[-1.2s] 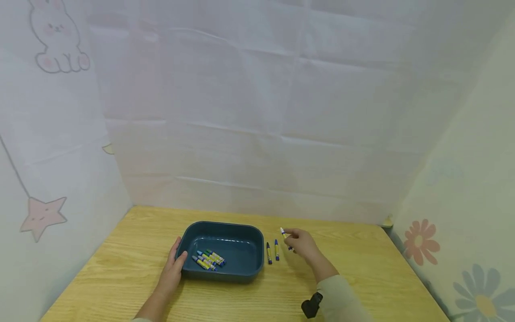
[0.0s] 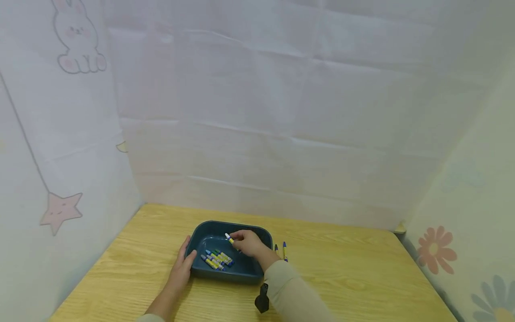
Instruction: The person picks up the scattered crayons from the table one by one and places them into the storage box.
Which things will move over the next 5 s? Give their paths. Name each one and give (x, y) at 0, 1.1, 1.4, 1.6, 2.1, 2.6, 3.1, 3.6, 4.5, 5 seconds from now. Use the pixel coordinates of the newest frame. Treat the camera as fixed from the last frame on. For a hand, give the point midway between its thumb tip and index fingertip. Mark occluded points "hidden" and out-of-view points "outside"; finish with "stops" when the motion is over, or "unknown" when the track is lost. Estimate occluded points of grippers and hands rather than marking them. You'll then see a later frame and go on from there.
white-tipped crayon: (232, 240) (221, 251) stops
blue-tipped crayon: (285, 250) (285, 250) (285, 250) (285, 250) (285, 250) (285, 250) (286, 251) (285, 248) (275, 223) (252, 222)
right hand: (235, 242) (228, 251) (238, 241) (245, 237) (266, 229) (284, 237) (291, 247) (292, 251) (279, 221) (256, 220)

